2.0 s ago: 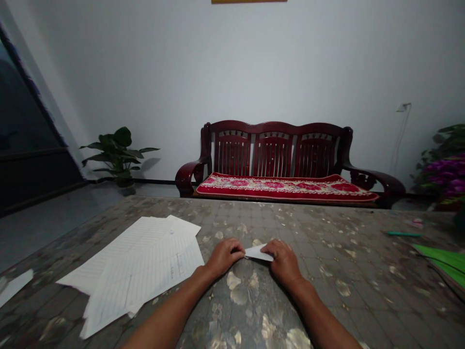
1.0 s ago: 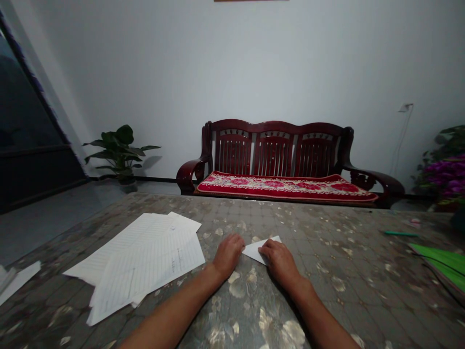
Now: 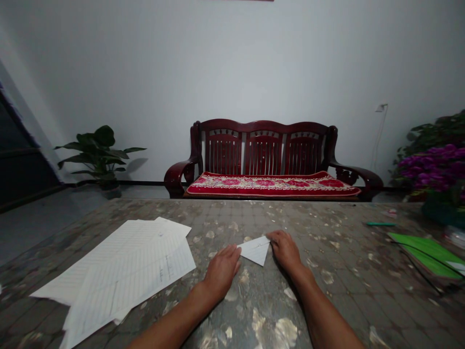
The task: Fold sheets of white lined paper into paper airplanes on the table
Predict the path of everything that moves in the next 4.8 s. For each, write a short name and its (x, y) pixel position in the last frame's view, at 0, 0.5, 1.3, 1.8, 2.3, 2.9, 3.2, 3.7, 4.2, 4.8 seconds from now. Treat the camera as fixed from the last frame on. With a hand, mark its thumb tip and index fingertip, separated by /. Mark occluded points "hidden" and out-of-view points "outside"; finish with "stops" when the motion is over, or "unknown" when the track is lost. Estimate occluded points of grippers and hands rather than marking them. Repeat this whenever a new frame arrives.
folded white lined paper: (256, 249) (256, 249) (250, 237) (248, 238) (247, 240) (247, 243) (245, 241) (248, 240) stops
left hand: (236, 263)/(241, 251) (237, 254)/(241, 251) (230, 242)/(233, 245) (229, 244)/(235, 244) (229, 247)/(234, 238) (229, 248)/(235, 244) (235, 253)/(247, 244) (247, 265)/(249, 245) stops
right hand: (274, 242)/(266, 237) (273, 243)/(264, 237) (273, 233)/(264, 234) (268, 240)/(264, 237) (266, 246)/(261, 239) (268, 245)/(263, 239) (257, 254)/(246, 240) (258, 256)/(244, 247) (269, 247)/(264, 237) (264, 258)/(260, 245)

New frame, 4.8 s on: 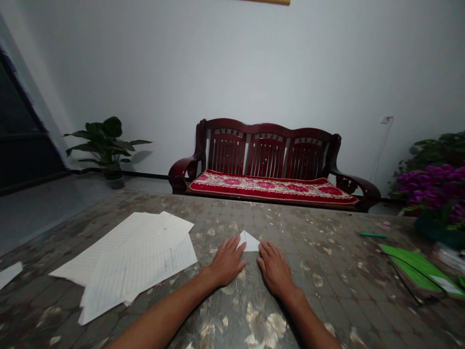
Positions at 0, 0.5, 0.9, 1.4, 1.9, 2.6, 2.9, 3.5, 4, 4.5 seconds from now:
folded white lined paper: (248, 242) (246, 241) (248, 244) (248, 244) (250, 246) (246, 233) (243, 226) (238, 224) stops
left hand: (246, 262)/(246, 244) (253, 259)/(255, 245) (254, 261)/(257, 246) (254, 260)/(257, 246) (244, 256)/(250, 240) (235, 243)/(240, 241) (231, 243)/(238, 234) (235, 244)/(236, 222) unknown
right hand: (260, 259)/(258, 246) (263, 262)/(253, 251) (264, 274)/(257, 260) (271, 262)/(263, 250) (271, 262)/(263, 255) (263, 246)/(268, 228) (247, 237)/(249, 227) (236, 228)/(233, 226) (232, 224)/(230, 226) (235, 228)/(231, 227)

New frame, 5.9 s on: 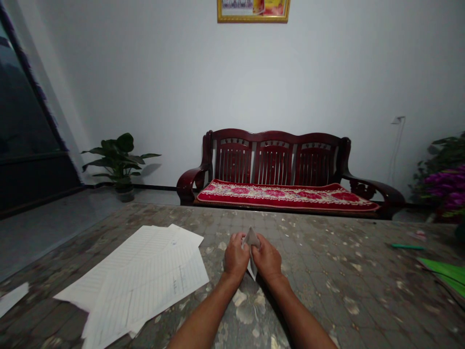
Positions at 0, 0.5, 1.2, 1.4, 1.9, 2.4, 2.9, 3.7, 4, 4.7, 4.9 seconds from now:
folded white lined paper: (251, 251) (252, 257) (252, 264) (253, 268) (259, 267) stops
left hand: (243, 244)/(247, 237) (242, 247)/(247, 241) (242, 254)/(246, 256) (248, 257)/(249, 259) (244, 267)/(253, 252) (252, 247)/(252, 251) (254, 253)/(250, 261) (254, 263)/(252, 251) (239, 267)/(249, 264) (247, 265)/(249, 267) (250, 265)/(249, 268)
right hand: (256, 248)/(252, 234) (258, 246)/(255, 235) (264, 261)/(254, 243) (266, 271)/(254, 252) (271, 264)/(261, 253) (269, 265)/(259, 256) (268, 265)/(257, 257) (274, 266)/(261, 255) (276, 266)/(267, 249) (276, 267)/(273, 267) (274, 271)/(268, 270)

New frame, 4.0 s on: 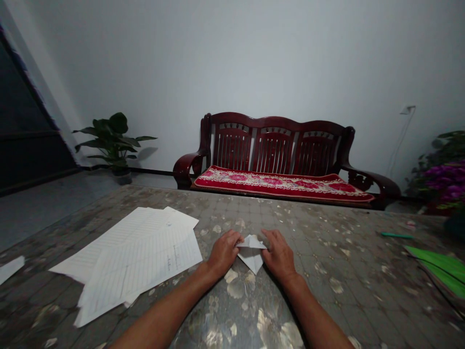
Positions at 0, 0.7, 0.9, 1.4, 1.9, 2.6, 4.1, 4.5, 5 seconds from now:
left hand: (232, 249)/(242, 246) (240, 247)/(241, 249) (242, 247)/(242, 250) (234, 249)/(238, 251) (237, 251)/(235, 254) (237, 250)/(237, 253) (245, 263)/(254, 252) (246, 275)/(253, 252) (250, 268)/(255, 248)
right hand: (268, 249)/(260, 233) (268, 250)/(265, 249) (266, 253)/(260, 252) (268, 253)/(259, 253) (266, 256)/(259, 255) (265, 253)/(257, 250) (270, 258)/(259, 248) (264, 261)/(256, 254) (259, 269)/(254, 253)

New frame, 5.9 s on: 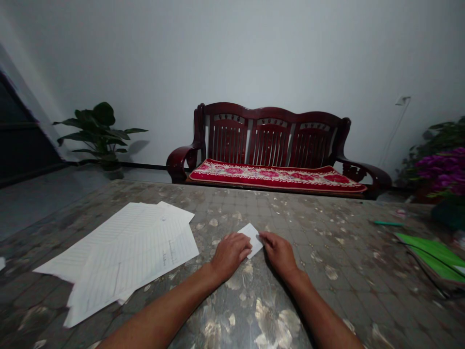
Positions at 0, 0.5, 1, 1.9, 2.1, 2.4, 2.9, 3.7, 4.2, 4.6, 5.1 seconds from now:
left hand: (250, 250)/(251, 250) (247, 249)/(256, 242) (253, 257)/(252, 234) (229, 246)/(241, 231) (237, 246)/(243, 235) (241, 243)/(243, 238) (244, 243)/(245, 237) (238, 236)/(240, 238) (236, 237)/(236, 242) (230, 239)/(236, 237) (237, 237)/(238, 240)
right hand: (265, 241)/(257, 235) (262, 239)/(261, 225) (260, 239)/(260, 226) (261, 250)/(256, 242) (259, 250)/(256, 248) (261, 251)/(256, 250) (257, 252)/(253, 239) (258, 246)/(252, 241) (263, 243)/(262, 246) (266, 241)/(265, 245) (266, 239)/(266, 245)

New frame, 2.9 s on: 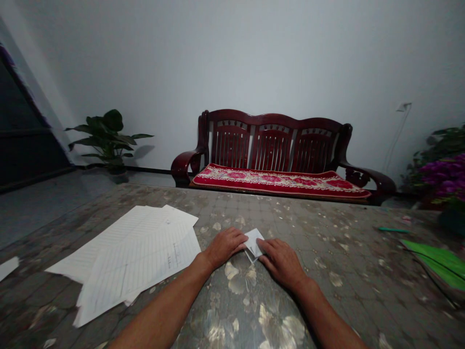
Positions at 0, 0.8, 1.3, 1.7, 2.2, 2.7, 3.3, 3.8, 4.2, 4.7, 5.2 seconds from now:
left hand: (247, 247)/(248, 242) (241, 241)/(243, 243) (239, 241)/(239, 246) (233, 243)/(239, 242) (240, 241)/(241, 245) (239, 238)/(239, 244) (239, 239)/(239, 244) (237, 241)/(240, 245) (237, 241)/(240, 245) (239, 242)/(240, 240) (239, 242)/(238, 240)
right hand: (260, 257)/(256, 243) (261, 251)/(255, 245) (266, 247)/(265, 251) (269, 246)/(268, 250) (269, 244)/(269, 250) (269, 243)/(272, 249) (269, 242)/(274, 247) stops

